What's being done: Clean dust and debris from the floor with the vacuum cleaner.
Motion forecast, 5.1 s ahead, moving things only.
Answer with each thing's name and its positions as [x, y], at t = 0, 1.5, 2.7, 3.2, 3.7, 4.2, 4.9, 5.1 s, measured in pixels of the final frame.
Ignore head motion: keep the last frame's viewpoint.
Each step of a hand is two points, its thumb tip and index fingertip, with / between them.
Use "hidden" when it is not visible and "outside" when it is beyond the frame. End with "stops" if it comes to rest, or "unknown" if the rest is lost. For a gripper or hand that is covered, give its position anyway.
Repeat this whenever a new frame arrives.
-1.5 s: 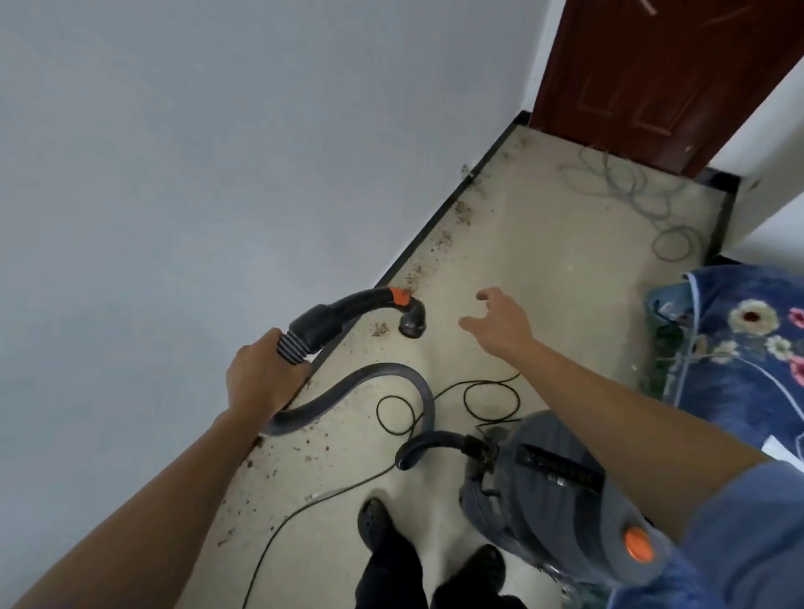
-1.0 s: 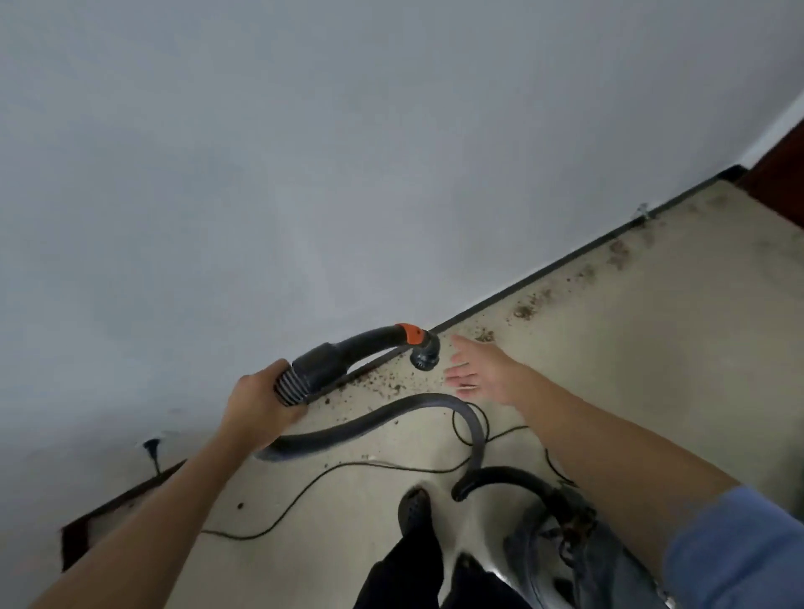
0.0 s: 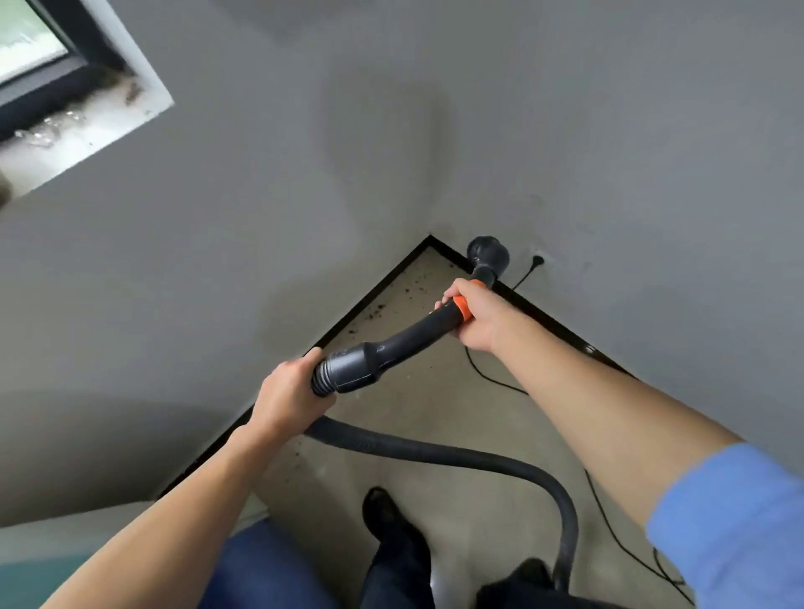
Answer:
black vacuum hose with orange-collared handle and brush nozzle: [397, 348] [293, 408] [289, 481] [285, 483] [273, 495] [274, 492] [302, 485] [317, 504]
left hand: [324, 395]/[317, 380] [283, 480]/[273, 473] [320, 516]/[310, 515] [309, 508]/[306, 509] [295, 519]/[292, 517] [304, 502]/[298, 507] [332, 500]/[318, 502] [348, 520]/[332, 521]
right hand: [441, 299]/[446, 295] [286, 362]/[291, 357] [263, 471]/[262, 465] [259, 472]/[259, 468] [253, 496]/[252, 491] [256, 494]/[253, 491] [283, 483]/[284, 480] [298, 501]/[300, 498]

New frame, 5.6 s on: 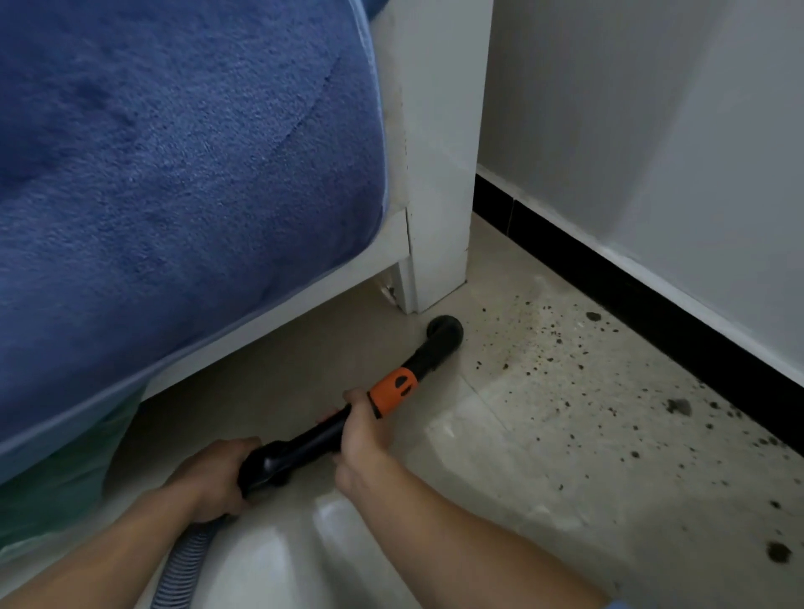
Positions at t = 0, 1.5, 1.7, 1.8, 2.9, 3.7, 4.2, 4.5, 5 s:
black vacuum hose with orange-collared handle and brush nozzle: [320, 439] [427, 358] [467, 366] [477, 373] [492, 379] [471, 409] [465, 400] [531, 466] [396, 433]
left hand: [248, 507]/[263, 471] [369, 396]/[369, 380] [409, 407]/[413, 386] [418, 409]/[421, 388] [427, 411]/[433, 389] [403, 433]/[413, 410] [391, 435]/[401, 413] [434, 482]/[452, 455] [316, 506]/[334, 459]
right hand: [338, 398]/[334, 408] [443, 323]/[447, 326] [493, 329]/[492, 334] [504, 339]/[506, 345] [514, 347]/[519, 351] [497, 379]/[503, 384] [484, 361]/[489, 366] [558, 433]/[567, 440] [414, 390]/[421, 394]

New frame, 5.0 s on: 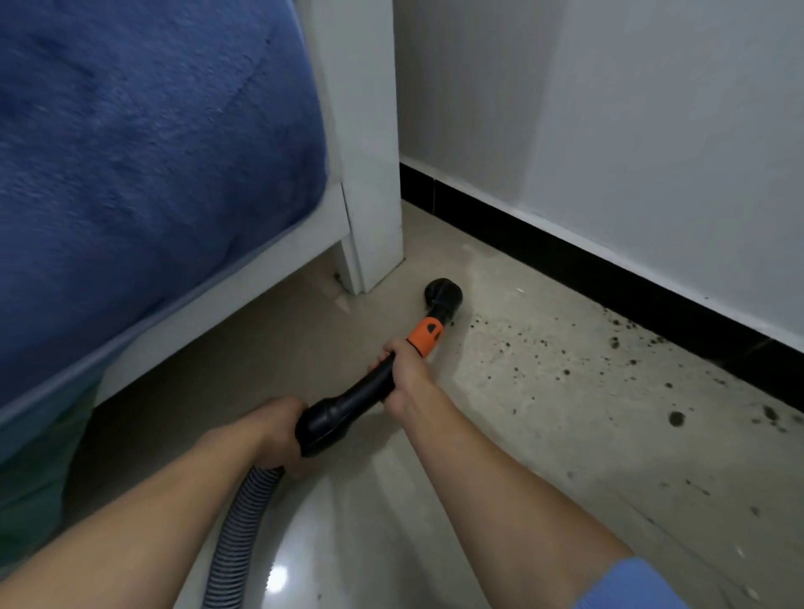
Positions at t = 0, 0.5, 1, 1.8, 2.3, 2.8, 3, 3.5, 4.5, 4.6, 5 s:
black vacuum hose with orange-collared handle and brush nozzle: [366, 392] [397, 420] [450, 432] [466, 465] [337, 519] [393, 494] [371, 477] [385, 520] outside outside outside
left hand: [300, 474]/[310, 430] [333, 484]/[345, 446] [387, 501]/[394, 459] [395, 516]/[404, 476] outside/[298, 551] [332, 556]/[345, 509] [320, 551]/[323, 502] [309, 558]/[333, 521] outside outside outside
right hand: [376, 350]/[382, 352] [413, 377]/[418, 379] [461, 388]/[469, 390] [485, 425]/[493, 431] [357, 465]/[362, 471] [412, 452]/[420, 456] [385, 433]/[393, 436] [411, 484]/[411, 494] [195, 564]/[201, 573] outside [228, 561]/[234, 568]

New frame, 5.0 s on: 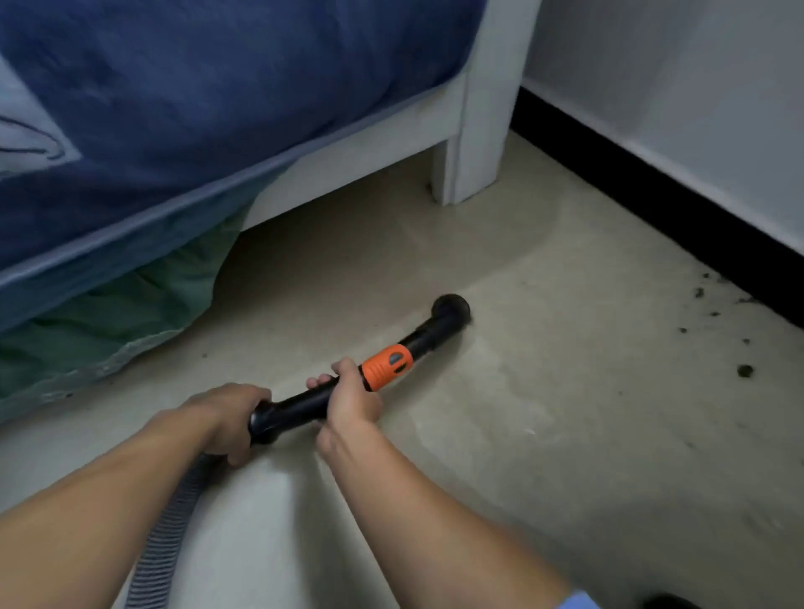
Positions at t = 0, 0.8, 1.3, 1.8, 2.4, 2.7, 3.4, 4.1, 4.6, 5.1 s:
black vacuum hose with orange-collared handle and brush nozzle: [306, 406] [540, 349] [661, 388] [641, 360] [609, 364] [620, 358] [622, 340] [534, 367] [599, 394] [656, 384]
left hand: [239, 457]/[260, 424] [476, 382]/[488, 356] [589, 401]/[603, 374] [575, 390]/[587, 359] [541, 393]/[558, 365] [551, 392]/[565, 363] [574, 362]/[580, 340] [477, 374]/[494, 359] [539, 392]/[560, 376] [599, 397]/[608, 372]
right hand: [327, 369]/[331, 374] [559, 318]/[564, 325] [701, 363]/[705, 369] [662, 328]/[666, 334] [634, 334]/[633, 338] [639, 329]/[640, 334] [652, 311]/[655, 317] [562, 341]/[570, 349] [638, 375]/[639, 382] [689, 360]/[694, 366]

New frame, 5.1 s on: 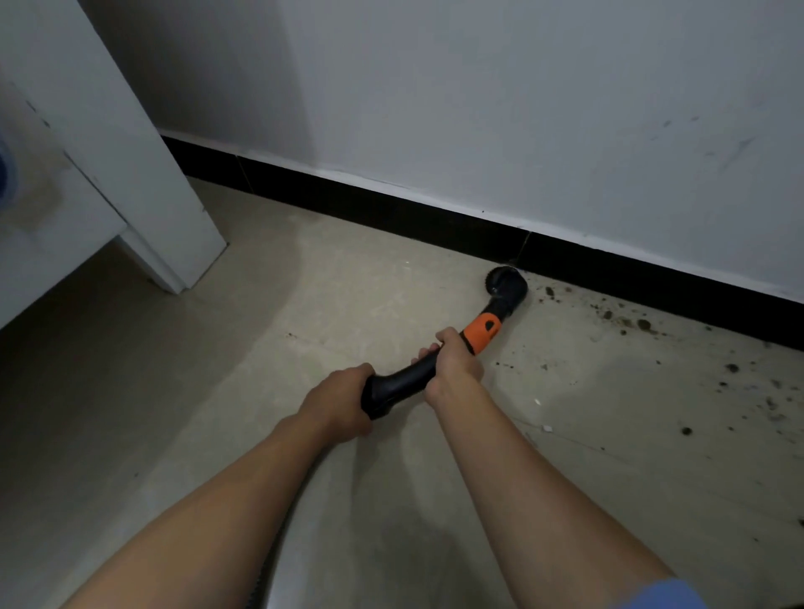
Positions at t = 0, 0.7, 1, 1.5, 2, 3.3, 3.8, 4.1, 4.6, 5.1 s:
black vacuum hose with orange-collared handle and brush nozzle: [413, 377] [421, 373] [460, 363] [476, 380] [408, 390] [458, 385] [459, 460] [444, 479] [380, 506] [317, 524]
left hand: [375, 417]/[375, 388] [375, 411]/[382, 381] [409, 403]/[416, 370] [433, 412]/[438, 387] [363, 434]/[371, 402] [418, 449]/[416, 409] [395, 507]/[415, 470] [374, 515]/[399, 483] [305, 549]/[333, 518] [239, 570]/[269, 533]
right hand: [427, 341]/[432, 344] [435, 338]/[439, 341] [473, 328]/[477, 333] [491, 347]/[497, 353] [432, 353]/[435, 359] [467, 339]/[475, 344] [487, 417]/[492, 424] [477, 440]/[481, 448] [416, 463]/[420, 471] [349, 487]/[354, 494]

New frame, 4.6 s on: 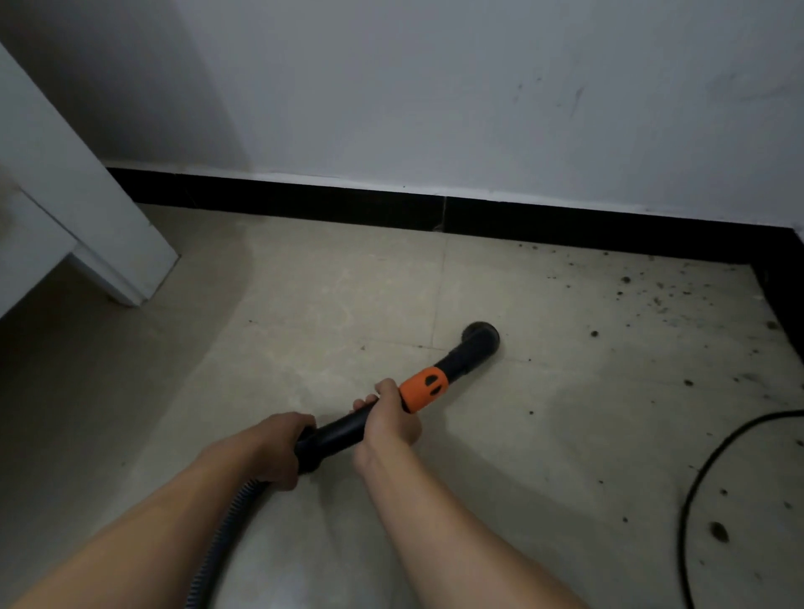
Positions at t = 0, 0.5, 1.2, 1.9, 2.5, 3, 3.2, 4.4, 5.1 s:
black vacuum hose with orange-collared handle and brush nozzle: [345, 431] [294, 456] [218, 491] [336, 429] [407, 422] [417, 408] [378, 424] [507, 325] [453, 343]
left hand: [287, 479]/[307, 450] [232, 507]/[254, 474] [174, 598]/[193, 548] [271, 474]/[290, 447] [341, 429]/[362, 412] [361, 446]/[378, 423] [315, 469]/[336, 447] [477, 368]/[469, 340] [409, 373]/[411, 350]
right hand: [370, 390]/[374, 395] [316, 418]/[321, 422] [223, 437]/[232, 436] [354, 395]/[358, 401] [429, 397]/[428, 406] [447, 372]/[450, 377] [405, 390]/[408, 394] [516, 287]/[519, 292] [476, 310]/[476, 315]

